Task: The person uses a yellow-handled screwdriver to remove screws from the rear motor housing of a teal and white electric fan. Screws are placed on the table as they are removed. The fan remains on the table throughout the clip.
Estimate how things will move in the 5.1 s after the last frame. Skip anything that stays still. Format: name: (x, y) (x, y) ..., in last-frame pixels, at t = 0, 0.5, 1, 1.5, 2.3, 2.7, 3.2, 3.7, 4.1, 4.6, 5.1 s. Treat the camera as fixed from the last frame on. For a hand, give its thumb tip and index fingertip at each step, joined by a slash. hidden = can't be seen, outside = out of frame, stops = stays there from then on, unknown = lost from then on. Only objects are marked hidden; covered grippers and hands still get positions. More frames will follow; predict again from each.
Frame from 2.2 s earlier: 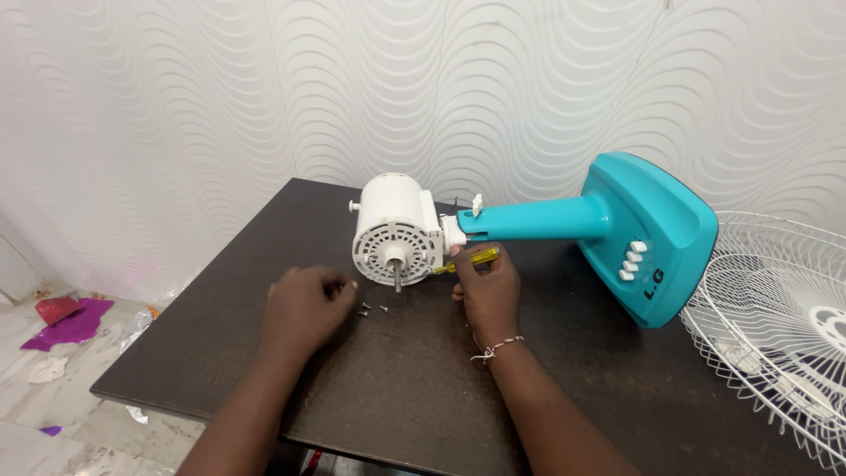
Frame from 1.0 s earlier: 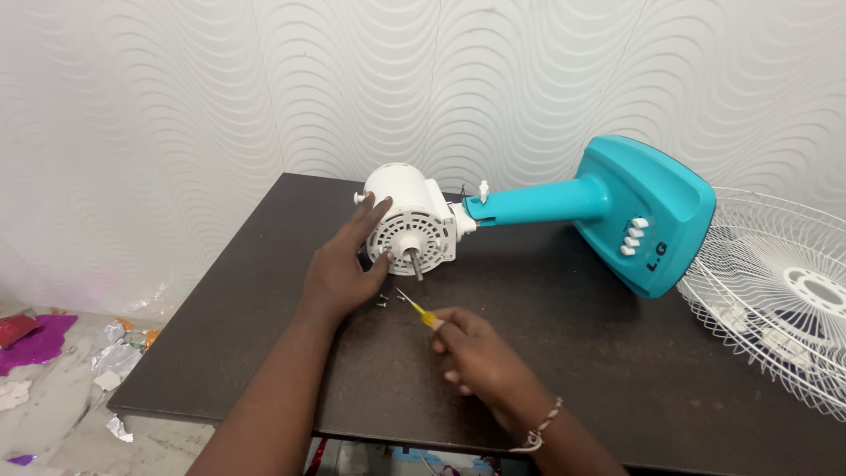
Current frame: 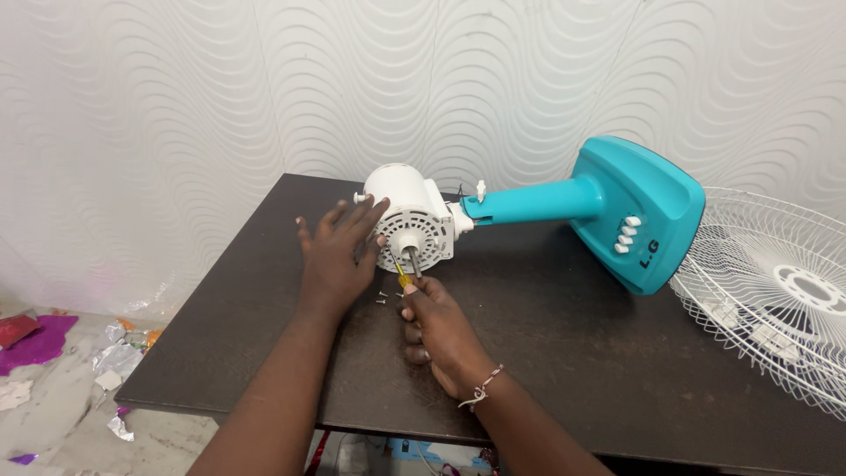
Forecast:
right hand: (409, 289)/(401, 287) (405, 286)/(384, 287) (389, 280)/(382, 279) (407, 272)/(374, 276) (398, 281)/(389, 280) (400, 277)/(375, 276) (404, 275)/(386, 265) (383, 285)/(379, 274) (404, 266)/(377, 258) (388, 275)/(379, 267) (400, 270)/(374, 267)

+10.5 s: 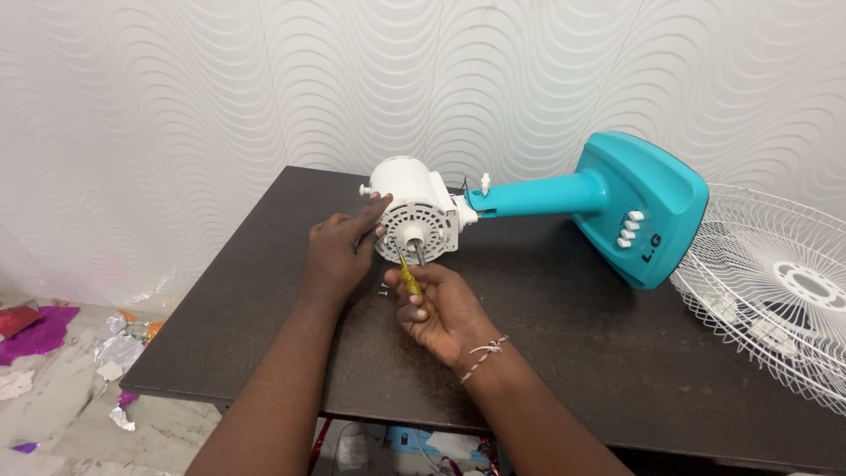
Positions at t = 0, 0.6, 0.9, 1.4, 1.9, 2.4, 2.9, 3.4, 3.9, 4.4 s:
right hand: (409, 270)/(399, 272) (397, 265)/(386, 265) (397, 274)/(393, 272) (395, 269)/(390, 269) (408, 262)/(396, 271) (396, 277)/(392, 268) (402, 276)/(395, 273) (399, 277)/(387, 274) (394, 276)/(380, 271) (406, 264)/(391, 270)

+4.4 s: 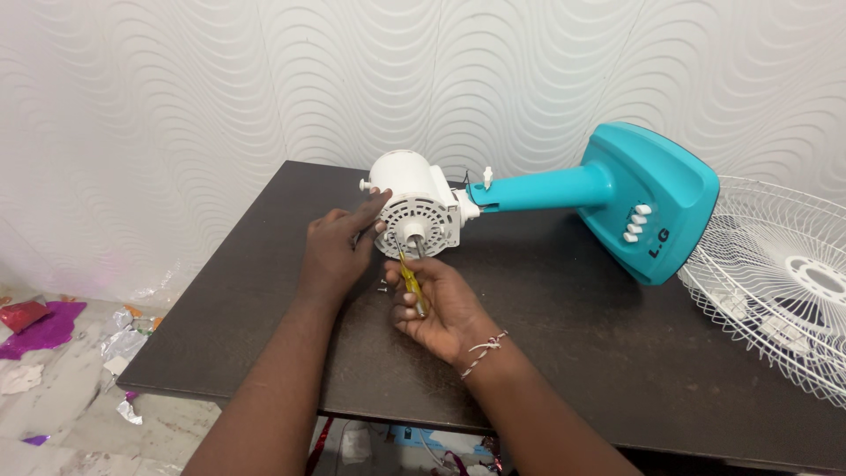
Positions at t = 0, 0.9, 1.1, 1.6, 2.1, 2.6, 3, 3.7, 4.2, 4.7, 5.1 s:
yellow-handled screwdriver: (410, 278) (401, 274) (411, 273) (405, 270) (403, 274) (414, 277) (420, 263) (427, 265) (435, 269) (436, 269) (465, 267)
left hand: (384, 228)/(389, 192) (386, 226)/(390, 191) (383, 227)/(388, 192) (384, 228)/(388, 191) (384, 226)/(388, 190) (387, 228)/(388, 191) (388, 230)/(388, 188) (392, 244)/(388, 227) (392, 243)/(391, 228) (391, 238)/(386, 226) (390, 238)/(384, 230)
right hand: (407, 261)/(392, 268) (397, 272)/(390, 265) (406, 260)/(401, 259) (397, 270)/(398, 262) (397, 272)/(397, 259) (411, 272)/(404, 257) (429, 260)/(433, 256) (423, 275)/(441, 258) (440, 273)/(455, 259) (440, 277)/(457, 262) (469, 265)/(488, 257)

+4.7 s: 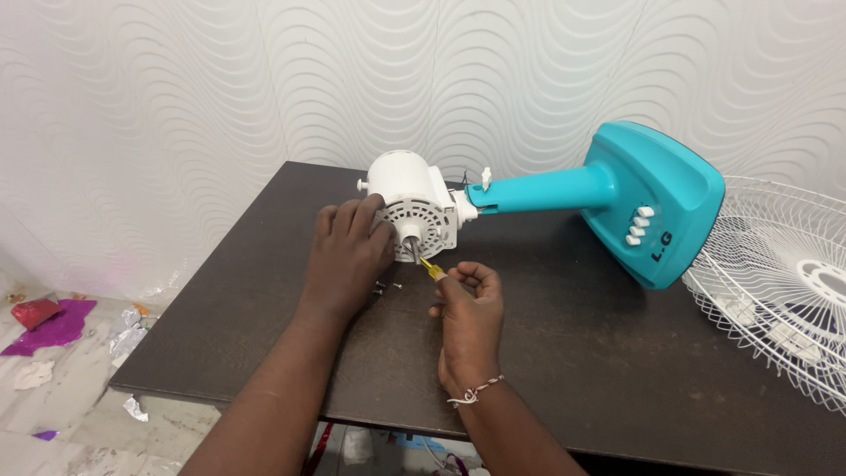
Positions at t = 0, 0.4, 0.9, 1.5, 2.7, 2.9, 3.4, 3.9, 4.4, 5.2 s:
yellow-handled screwdriver: (436, 272) (466, 270) (450, 231) (430, 226) (430, 224) (454, 218) (429, 242) (399, 262) (377, 279) (373, 272)
left hand: (391, 241)/(385, 229) (389, 241)/(383, 233) (391, 245)/(381, 234) (391, 244)/(378, 235) (392, 243)/(380, 230) (391, 244)/(386, 231) (390, 244)/(379, 231) (407, 288)/(386, 268) (385, 294)/(368, 270) (381, 287)/(361, 292)
right hand: (441, 281)/(458, 265) (469, 268)/(489, 260) (445, 226)/(456, 215) (428, 225)/(436, 211) (429, 222)/(439, 213) (457, 208)/(467, 204) (422, 247)/(434, 233) (394, 292)/(395, 263) (387, 294)/(381, 276) (430, 247)/(458, 199)

